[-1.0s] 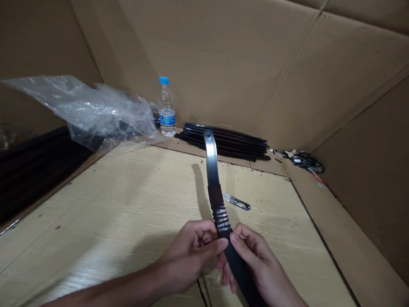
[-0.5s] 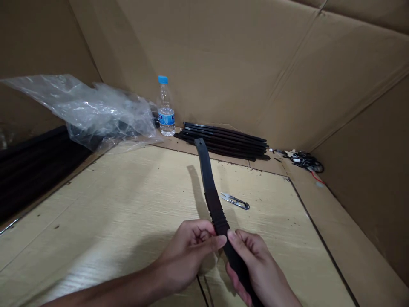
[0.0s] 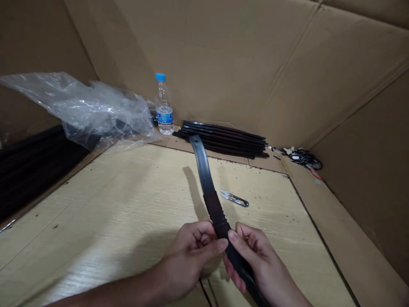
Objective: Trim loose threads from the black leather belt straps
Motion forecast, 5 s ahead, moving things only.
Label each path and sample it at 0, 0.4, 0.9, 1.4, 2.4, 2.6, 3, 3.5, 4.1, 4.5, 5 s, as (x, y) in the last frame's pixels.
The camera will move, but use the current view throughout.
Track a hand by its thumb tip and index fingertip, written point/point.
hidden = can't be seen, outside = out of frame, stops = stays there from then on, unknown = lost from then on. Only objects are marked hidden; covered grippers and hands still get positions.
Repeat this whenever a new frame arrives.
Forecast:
black curved strap with cord wrapping: (219, 220) (218, 220) (219, 222) (219, 222) (209, 215) (208, 214) (213, 211) (207, 214) (211, 212) (205, 210) (204, 211)
thin dark cord: (205, 293) (205, 292) (206, 297) (207, 296) (198, 275) (199, 275) (195, 272) (191, 268) (187, 264) (187, 266) (188, 262)
left hand: (233, 241)/(229, 251) (228, 238)/(222, 246) (232, 241)/(226, 250) (229, 236)/(216, 248) (224, 239)/(222, 233) (222, 240)/(220, 233) (214, 212)/(210, 218) (212, 218)/(195, 234) (210, 209)/(191, 225) (213, 218)/(209, 224) (207, 213)/(198, 225)
right hand: (227, 229)/(234, 251) (224, 226)/(229, 258) (226, 229)/(231, 252) (222, 225)/(223, 253) (218, 267)/(221, 248) (220, 262)/(227, 249) (232, 235)/(220, 221) (225, 252)/(221, 244) (232, 234)/(227, 229) (223, 257)/(219, 244) (227, 246)/(220, 232)

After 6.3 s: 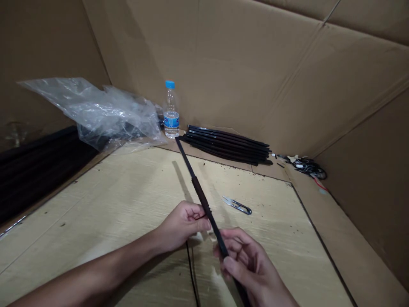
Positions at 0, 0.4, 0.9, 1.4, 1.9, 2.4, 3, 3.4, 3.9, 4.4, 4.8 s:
black curved strap with cord wrapping: (210, 216) (216, 213) (209, 214) (208, 219) (215, 211) (216, 216) (218, 217) (214, 211) (215, 217) (215, 221) (214, 213)
left hand: (217, 224)/(203, 232) (217, 226)/(202, 237) (221, 230)/(218, 234) (219, 233)/(210, 239) (223, 228)/(211, 239) (223, 231)/(215, 244) (225, 239)/(214, 251) (220, 225)/(206, 240) (223, 232)/(214, 245) (224, 238)/(208, 247) (223, 231)/(212, 245)
right hand: (227, 261)/(222, 238) (216, 287)/(231, 257) (222, 258)/(219, 250) (226, 268)/(219, 239) (231, 246)/(231, 248) (230, 246)/(233, 249) (225, 271)/(230, 255) (230, 255)/(226, 236) (233, 246)/(231, 251) (219, 287)/(223, 257) (231, 251)/(228, 244)

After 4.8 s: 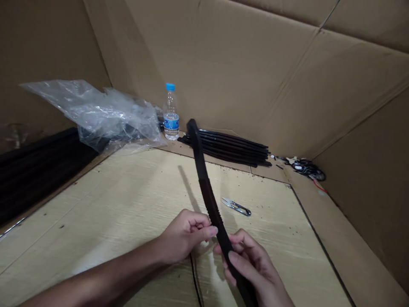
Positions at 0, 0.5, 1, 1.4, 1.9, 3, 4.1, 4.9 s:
black curved strap with cord wrapping: (214, 215) (216, 221) (217, 223) (215, 215) (217, 218) (210, 219) (220, 221) (217, 219)
left hand: (223, 233)/(211, 247) (225, 237)/(215, 254) (225, 244)/(210, 257) (225, 239)/(215, 252) (226, 239)/(216, 258) (231, 248)/(223, 254) (226, 243)/(212, 261) (225, 239)/(219, 261)
right hand: (230, 252)/(227, 246) (227, 254)/(226, 252) (220, 287)/(220, 257) (231, 250)/(221, 239) (232, 244)/(230, 250) (227, 259)/(220, 241) (223, 265)/(234, 259) (230, 248)/(230, 254)

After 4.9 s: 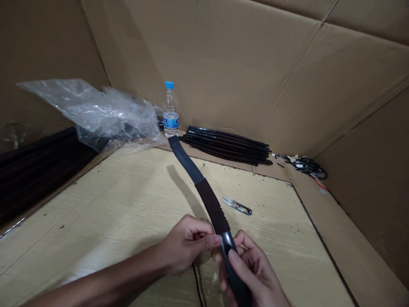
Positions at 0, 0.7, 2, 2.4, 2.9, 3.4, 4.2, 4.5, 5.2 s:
black curved strap with cord wrapping: (218, 218) (220, 221) (221, 227) (221, 227) (220, 229) (220, 230) (221, 225) (217, 227) (221, 226)
thin dark cord: (197, 284) hidden (199, 295) (203, 300) (205, 303) outside (201, 288) (201, 291) (205, 292)
right hand: (231, 248)/(231, 254) (222, 272)/(233, 261) (233, 235)/(231, 249) (233, 233)/(235, 261) (232, 235)/(234, 258) (232, 233)/(237, 262) (237, 253)/(232, 238) (225, 288)/(228, 244) (218, 279)/(223, 267)

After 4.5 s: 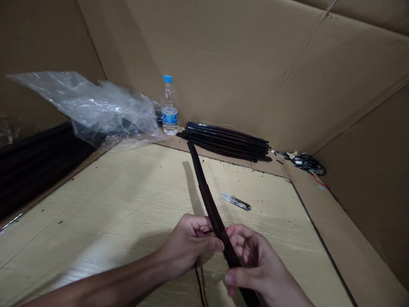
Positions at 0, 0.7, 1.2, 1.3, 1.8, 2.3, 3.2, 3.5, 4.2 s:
thin dark cord: (199, 284) (204, 284) (205, 288) (208, 294) (209, 303) (207, 291) stops
left hand: (232, 249)/(233, 239) (227, 243)/(236, 240) (230, 247)/(235, 260) (232, 253)/(237, 261) (236, 258)/(244, 270) (228, 244)/(231, 265) (229, 243)/(231, 264) (221, 234)/(214, 263) (231, 250)/(225, 266)
right hand: (223, 280)/(226, 239) (217, 272)/(221, 260) (231, 239)/(217, 227) (230, 240)/(215, 233) (227, 238)/(225, 273) (229, 236)/(219, 257) (226, 237)/(223, 268) (228, 237)/(223, 272) (227, 237)/(220, 266)

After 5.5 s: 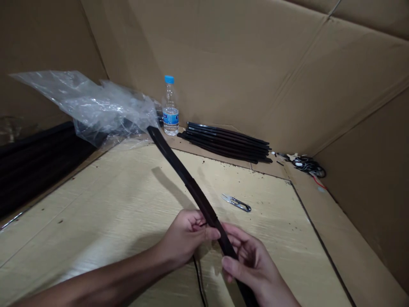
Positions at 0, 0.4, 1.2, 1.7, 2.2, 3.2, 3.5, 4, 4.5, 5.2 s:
black curved strap with cord wrapping: (211, 217) (217, 216) (217, 215) (220, 220) (215, 221) (218, 221) (217, 220) (219, 219) (217, 211) (221, 219)
left hand: (228, 235)/(223, 235) (223, 225)/(219, 240) (221, 221)/(216, 240) (224, 228)/(219, 245) (226, 240)/(223, 248) (227, 235)/(219, 246) (225, 228)/(216, 248) (227, 238)/(211, 249) (224, 228)/(218, 241) (230, 239)/(221, 246)
right hand: (225, 261)/(217, 228) (235, 236)/(234, 247) (234, 238)/(232, 249) (228, 249)/(232, 249) (228, 274)/(227, 251) (224, 255)/(222, 246) (238, 237)/(228, 242) (221, 264)/(226, 251) (233, 243)/(231, 241) (232, 234)/(236, 250)

